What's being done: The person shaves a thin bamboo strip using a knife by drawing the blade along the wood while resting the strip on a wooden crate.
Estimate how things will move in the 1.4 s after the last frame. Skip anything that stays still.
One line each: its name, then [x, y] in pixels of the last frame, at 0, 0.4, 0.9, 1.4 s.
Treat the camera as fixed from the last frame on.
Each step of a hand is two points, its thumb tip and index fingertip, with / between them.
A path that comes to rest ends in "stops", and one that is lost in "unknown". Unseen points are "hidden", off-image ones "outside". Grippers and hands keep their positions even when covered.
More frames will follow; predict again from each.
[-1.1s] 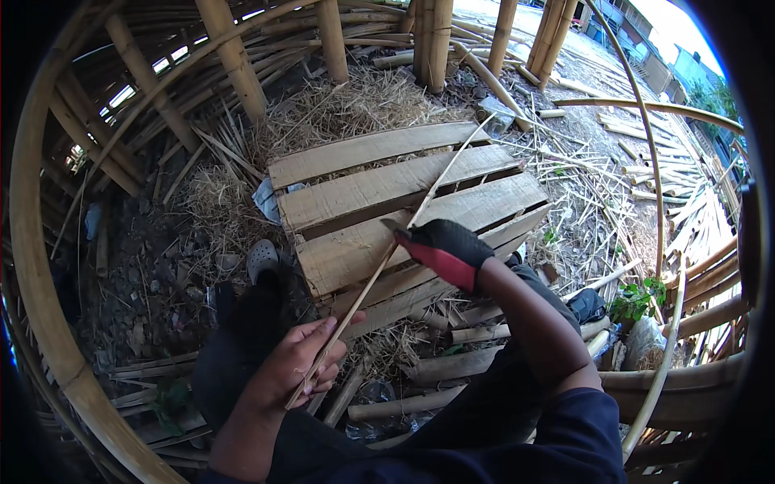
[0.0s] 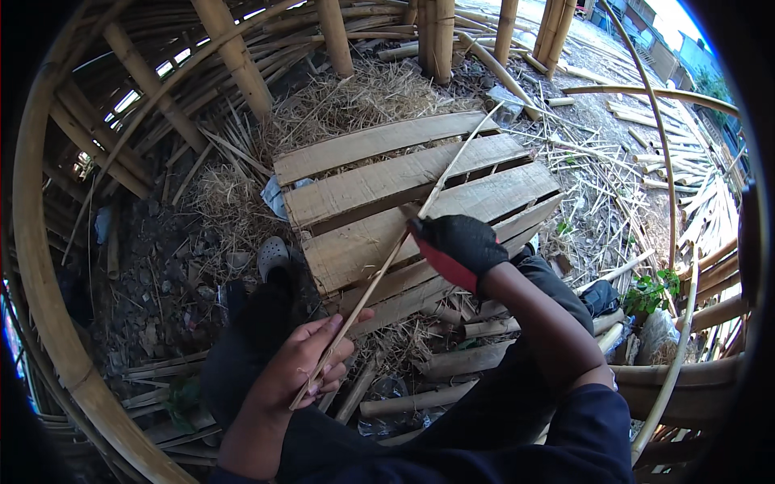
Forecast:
small knife: [411, 218] [393, 253] [432, 210] [401, 243]
left hand: [335, 314]/[369, 315] [337, 326]/[372, 318] [343, 312]/[378, 308] [354, 313]/[380, 312]
right hand: [402, 239]/[420, 260] [393, 278]/[404, 279] [411, 240]/[429, 255] [405, 248]/[426, 261]

